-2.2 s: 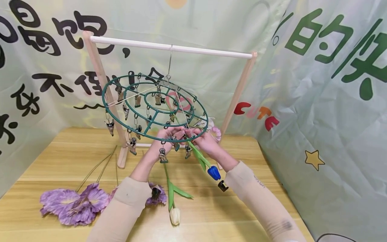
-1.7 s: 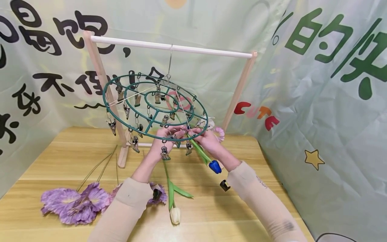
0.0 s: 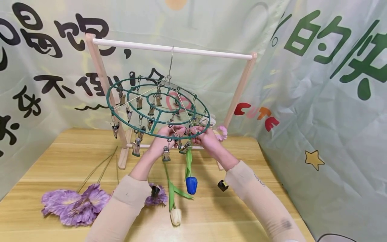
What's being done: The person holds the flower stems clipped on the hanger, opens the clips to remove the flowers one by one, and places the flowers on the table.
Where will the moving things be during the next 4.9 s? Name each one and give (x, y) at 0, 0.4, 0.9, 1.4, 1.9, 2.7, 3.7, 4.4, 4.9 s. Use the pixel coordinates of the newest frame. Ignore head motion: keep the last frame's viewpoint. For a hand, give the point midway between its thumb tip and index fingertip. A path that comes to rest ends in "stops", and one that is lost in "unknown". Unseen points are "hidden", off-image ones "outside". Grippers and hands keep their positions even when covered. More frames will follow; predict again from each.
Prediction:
blue tulip: (190, 168) (189, 168) (186, 168) (187, 169) (187, 169) (197, 173) (193, 196) (191, 196) (189, 195)
left hand: (187, 130) (188, 134) (186, 135) (185, 135) (186, 135) (183, 135) (180, 133) (180, 135) (177, 135)
right hand: (193, 130) (195, 130) (194, 132) (193, 130) (193, 128) (193, 138) (185, 166) (182, 173) (183, 172)

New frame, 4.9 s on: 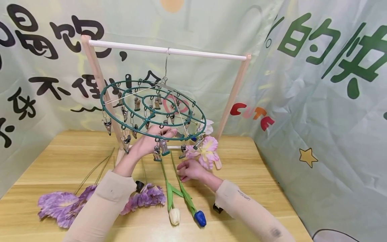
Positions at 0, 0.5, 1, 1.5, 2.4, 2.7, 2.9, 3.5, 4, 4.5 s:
green round clip hanger: (154, 110) (154, 110) (155, 111) (155, 110) (168, 112) (169, 111) (168, 111) (161, 111) stops
blue tulip: (187, 195) (179, 199) stops
left hand: (174, 135) (173, 137) (177, 140) (181, 141) (170, 146) (157, 162) (156, 179) (181, 154) (184, 152) (182, 155)
right hand: (181, 172) (191, 165) (221, 127) (206, 117) (219, 118) (218, 124) (216, 129) (203, 138) (205, 134) (213, 133)

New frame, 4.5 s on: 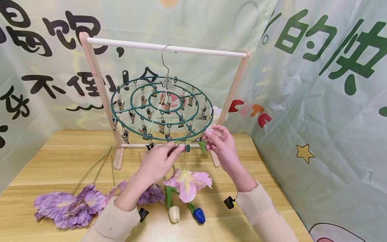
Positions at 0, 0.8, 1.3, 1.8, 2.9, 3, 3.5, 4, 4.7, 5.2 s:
pink iris flower: (188, 182) (188, 180) (193, 184) (194, 183) (196, 182) (197, 183) (200, 181) (203, 182) (221, 190) (223, 191)
left hand: (182, 153) (180, 152) (183, 154) (186, 151) (184, 154) (182, 155) (180, 154) (181, 152) (179, 144) (177, 143)
right hand: (212, 131) (192, 144) (191, 140) (189, 141) (188, 141) (188, 142) (189, 142) (191, 146) (200, 159) (203, 161)

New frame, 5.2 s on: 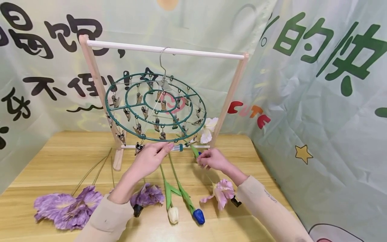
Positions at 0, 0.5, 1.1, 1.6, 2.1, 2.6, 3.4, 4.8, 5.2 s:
pink iris flower: (221, 192) (210, 188) (209, 189) stops
left hand: (176, 143) (173, 144) (172, 145) (173, 145) (173, 145) (174, 146) (178, 152) (159, 140) (149, 141)
right hand: (201, 162) (198, 162) (194, 166) (195, 163) (195, 167) (198, 165) (210, 158) (204, 128) (200, 133)

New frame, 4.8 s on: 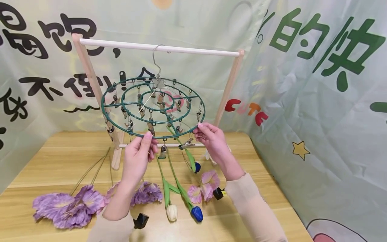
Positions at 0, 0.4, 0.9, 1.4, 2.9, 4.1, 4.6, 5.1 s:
blue tulip: (190, 157) (190, 157) (190, 157) (190, 157) (193, 142) (215, 148) (212, 149) (215, 154)
left hand: (156, 139) (146, 140) (180, 158) (186, 143) (185, 143) (201, 151) stops
right hand: (201, 127) (197, 131) (198, 129) (196, 131) (195, 143) (199, 135) (194, 136) (194, 139)

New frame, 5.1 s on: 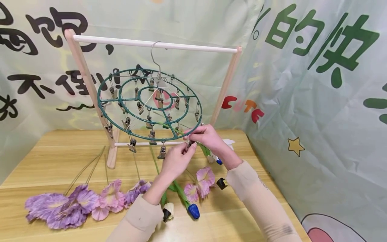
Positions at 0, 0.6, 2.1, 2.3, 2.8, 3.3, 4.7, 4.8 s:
blue tulip: (206, 151) (205, 150) (202, 146) (204, 145) (217, 147) (230, 161) (221, 193) (221, 193)
left hand: (195, 151) (193, 152) (187, 151) (186, 152) (184, 152) (187, 151) (183, 143) (184, 143)
right hand: (189, 136) (186, 136) (185, 133) (187, 134) (199, 135) (208, 146) (206, 155) (207, 157)

